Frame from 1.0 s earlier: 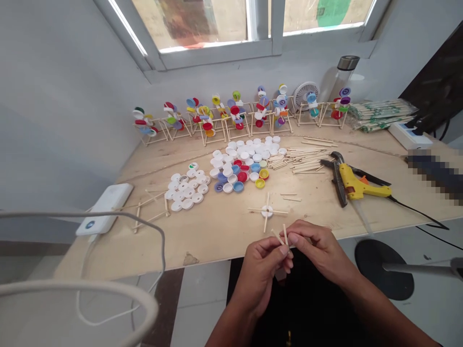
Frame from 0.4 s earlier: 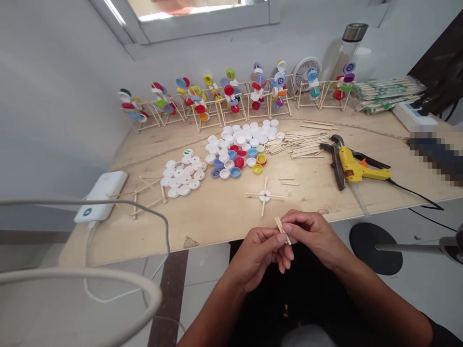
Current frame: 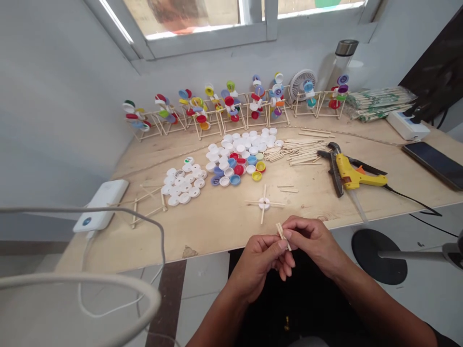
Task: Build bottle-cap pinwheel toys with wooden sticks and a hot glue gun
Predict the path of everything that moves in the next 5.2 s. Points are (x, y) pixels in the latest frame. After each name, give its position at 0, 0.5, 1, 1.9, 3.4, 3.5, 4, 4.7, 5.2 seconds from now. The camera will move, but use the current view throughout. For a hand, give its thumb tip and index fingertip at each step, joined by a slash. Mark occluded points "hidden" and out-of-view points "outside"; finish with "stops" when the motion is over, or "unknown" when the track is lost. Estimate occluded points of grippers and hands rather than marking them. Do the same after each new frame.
yellow hot glue gun: (352, 174) (352, 174) (352, 174) (352, 174) (325, 218) (314, 234) (298, 243) stops
short wooden stick: (281, 235) (270, 234) (253, 223) (252, 213) (254, 218) stops
short wooden stick: (284, 235) hidden hidden (285, 183) stops
left hand: (290, 240)/(293, 259) (277, 238)/(279, 233) (260, 228)/(260, 218) (253, 219)/(254, 211) (258, 222)/(258, 214) stops
right hand: (283, 230)/(283, 238) (292, 181)/(290, 186) (290, 179)/(288, 186) (306, 176)/(302, 180) (318, 222)/(315, 217) (308, 235)/(303, 229) (289, 242)/(294, 244) (287, 238)/(295, 243) (289, 237)/(295, 242)

